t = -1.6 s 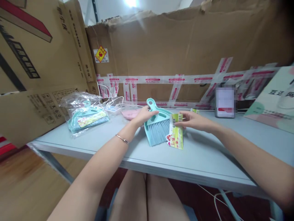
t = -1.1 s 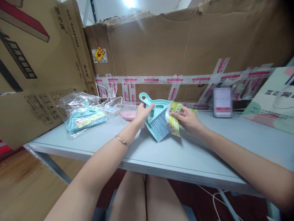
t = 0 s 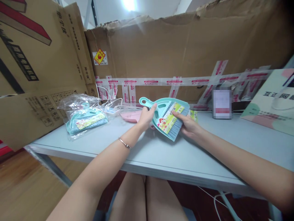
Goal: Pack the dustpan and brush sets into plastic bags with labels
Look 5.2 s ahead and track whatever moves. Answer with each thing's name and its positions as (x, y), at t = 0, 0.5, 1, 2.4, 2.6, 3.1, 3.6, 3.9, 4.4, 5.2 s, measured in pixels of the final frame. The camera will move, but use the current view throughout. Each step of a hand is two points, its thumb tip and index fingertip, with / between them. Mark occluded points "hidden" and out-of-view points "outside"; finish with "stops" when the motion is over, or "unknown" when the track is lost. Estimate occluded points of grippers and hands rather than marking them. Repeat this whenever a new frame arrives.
teal dustpan and brush set: (168, 116) (173, 114) (169, 118) (163, 134) (164, 134) (161, 136) (158, 142) (158, 142) (156, 142) (178, 111)
yellow-green paper label: (170, 118) (175, 116) (173, 119) (167, 136) (167, 134) (166, 135) (168, 143) (173, 146) (159, 140) (181, 111)
clear plastic bag: (110, 109) (109, 107) (110, 103) (148, 120) (144, 120) (145, 131) (146, 137) (148, 136) (150, 136) (176, 106)
left hand: (155, 102)/(154, 106) (125, 113)/(121, 104) (112, 102)/(113, 99) (170, 124)/(170, 127) (171, 114)/(164, 118) (161, 112)/(161, 114) (168, 113)/(168, 116) (168, 113)/(168, 116) (172, 114)/(173, 116) (175, 122)/(176, 117)
right hand: (172, 111)/(172, 110) (176, 111)/(177, 108) (173, 113)/(173, 110) (165, 124)/(161, 120) (165, 123)/(161, 120) (162, 126)/(159, 124) (161, 131)/(156, 127) (164, 133)/(160, 127) (160, 125)/(158, 120) (185, 108)/(186, 107)

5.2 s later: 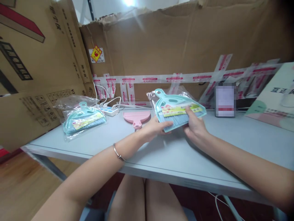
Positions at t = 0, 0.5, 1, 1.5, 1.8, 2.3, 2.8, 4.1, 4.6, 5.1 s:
teal dustpan and brush set: (177, 110) (167, 111) (164, 109) (156, 125) (156, 128) (162, 137) (162, 142) hidden (268, 137) (268, 137)
yellow-green paper label: (181, 110) (169, 112) (163, 108) (155, 125) (156, 129) (163, 138) (163, 149) hidden (273, 144) (273, 144)
clear plastic bag: (174, 106) (165, 108) (164, 109) (157, 127) (157, 131) (164, 145) (163, 146) hidden (269, 140) (269, 140)
left hand: (174, 122)/(175, 116) (162, 120)/(162, 115) (156, 115)/(156, 114) (144, 128)/(143, 134) (145, 142)/(141, 143) (144, 181)/(140, 144) (139, 161)/(146, 161) (137, 152)/(144, 145) (132, 146)/(140, 140) (144, 122)/(134, 121)
right hand: (184, 107)/(186, 105) (178, 110)/(176, 109) (181, 110)/(185, 118) (172, 137)/(165, 117) (170, 142)/(167, 130) (176, 148)/(183, 132) (192, 210)/(183, 166) unknown

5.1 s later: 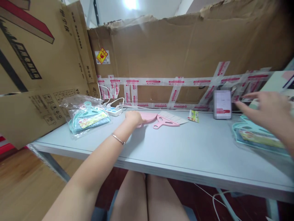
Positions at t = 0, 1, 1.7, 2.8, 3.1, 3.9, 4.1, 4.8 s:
pink dustpan: (146, 117) (177, 141) (166, 133) (155, 133) (145, 130) (160, 133) (158, 137) (158, 137)
pink brush with white bristles: (169, 120) hidden hidden (201, 102) (165, 123) (159, 130) (157, 134) (158, 134)
left hand: (148, 121)/(138, 121) (151, 123)/(160, 120) (155, 116)/(156, 113) (154, 117)/(157, 118) (151, 114)/(155, 114) (156, 115)/(157, 120) (157, 117)/(153, 124) (157, 117)/(152, 126)

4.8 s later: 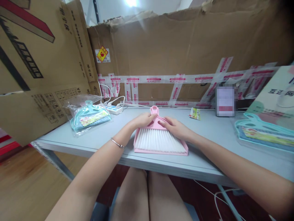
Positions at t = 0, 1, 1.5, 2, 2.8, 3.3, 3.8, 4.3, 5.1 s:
pink dustpan: (159, 134) (161, 133) (159, 130) (156, 121) (155, 110) (159, 107) (164, 114) (171, 109) (171, 115)
pink brush with white bristles: (158, 131) (160, 131) (158, 128) (154, 121) (154, 110) (158, 107) (164, 113) (171, 108) (170, 114)
yellow-green paper label: (195, 114) (195, 114) (190, 112) (164, 118) (161, 108) (165, 105) (173, 109) (180, 103) (182, 108)
clear plastic bag: (81, 102) (81, 102) (81, 102) (81, 102) (81, 102) (81, 102) (79, 100) (134, 120) (139, 114)
left hand: (158, 114)/(153, 123) (161, 125)/(161, 121) (157, 120)/(157, 116) (152, 113)/(153, 110) (155, 112)/(155, 107) (155, 113)/(155, 104) (109, 105)/(108, 104) (124, 132)/(127, 133) (131, 113)/(133, 113)
right hand: (160, 121)/(163, 127) (169, 115)/(168, 116) (189, 116)/(191, 117) (159, 127)/(161, 127) (160, 126)/(152, 121) (170, 108)/(168, 107) (168, 114)/(167, 110) (175, 109)/(175, 105) (175, 113)/(174, 109)

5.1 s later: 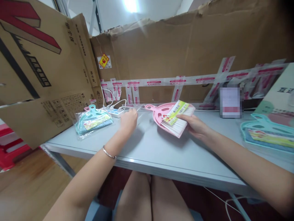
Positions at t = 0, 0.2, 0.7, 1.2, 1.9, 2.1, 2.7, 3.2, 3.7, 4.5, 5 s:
pink dustpan: (170, 118) (167, 122) (163, 135) (165, 149) (167, 140) (167, 140) (164, 135) (167, 140) (162, 137) (169, 138) (165, 141)
pink brush with white bristles: (169, 117) (166, 122) (162, 135) (163, 148) (164, 138) (165, 138) (162, 133) (164, 138) (161, 136) (167, 137) (164, 139)
yellow-green paper label: (176, 113) (172, 117) (166, 131) (163, 149) (170, 141) (170, 141) (165, 141) (167, 148) (161, 140) (165, 138) (165, 147)
clear plastic bag: (137, 118) (140, 120) (150, 126) (155, 137) (158, 134) (159, 134) (155, 132) (159, 135) (156, 136) (165, 146) (164, 146)
left hand: (131, 117)/(133, 116) (135, 117)/(135, 115) (148, 121)/(148, 122) (157, 133)/(156, 136) (138, 122)/(138, 121) (149, 131)/(152, 130) (153, 142)/(143, 127) (152, 146)/(142, 128) (149, 140)/(144, 132) (150, 172)/(147, 139) (148, 153)/(152, 153)
right hand: (174, 116)/(173, 112) (171, 120)/(169, 116) (166, 133)/(163, 127) (166, 145)/(163, 136) (169, 141)/(169, 132) (170, 142)/(170, 132) (177, 137)/(174, 131) (174, 135)/(170, 136) (177, 143)/(172, 137) (188, 147)/(192, 159) (190, 175)/(189, 161)

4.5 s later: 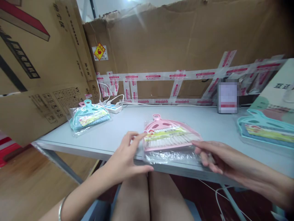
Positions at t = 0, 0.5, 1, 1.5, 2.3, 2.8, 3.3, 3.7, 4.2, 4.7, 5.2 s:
pink dustpan: (169, 133) (165, 136) (165, 136) (165, 136) (159, 134) (156, 111) (160, 111) (158, 117) (169, 115) (162, 109) (162, 109)
pink brush with white bristles: (167, 132) (164, 134) (164, 134) (164, 134) (158, 131) (155, 109) (159, 110) (158, 115) (168, 113) (161, 107) (161, 106)
yellow-green paper label: (165, 134) (165, 142) (165, 142) (165, 142) (159, 135) (157, 111) (168, 109) (172, 114) (182, 106) (188, 103) (191, 87)
clear plastic bag: (169, 141) (167, 142) (165, 142) (165, 144) (160, 137) (158, 111) (162, 102) (158, 104) (113, 87) (119, 84) (119, 84)
left hand: (151, 168)/(148, 135) (149, 149)/(153, 149) (148, 141)/(141, 130) (146, 142)/(143, 136) (155, 117)/(152, 121) (143, 100)/(140, 107) (152, 101)/(150, 115) (148, 98)/(144, 110) (115, 85)/(95, 76) (150, 98)/(149, 98) (150, 103)/(149, 97)
right hand: (189, 142)/(193, 154) (191, 170)/(190, 156) (188, 147)/(186, 141) (189, 147)/(184, 146) (177, 143)/(178, 142) (170, 107)/(169, 111) (173, 105)/(178, 109) (170, 109)/(176, 111) (178, 108)/(186, 104) (186, 104)/(193, 101) (162, 101)/(162, 100)

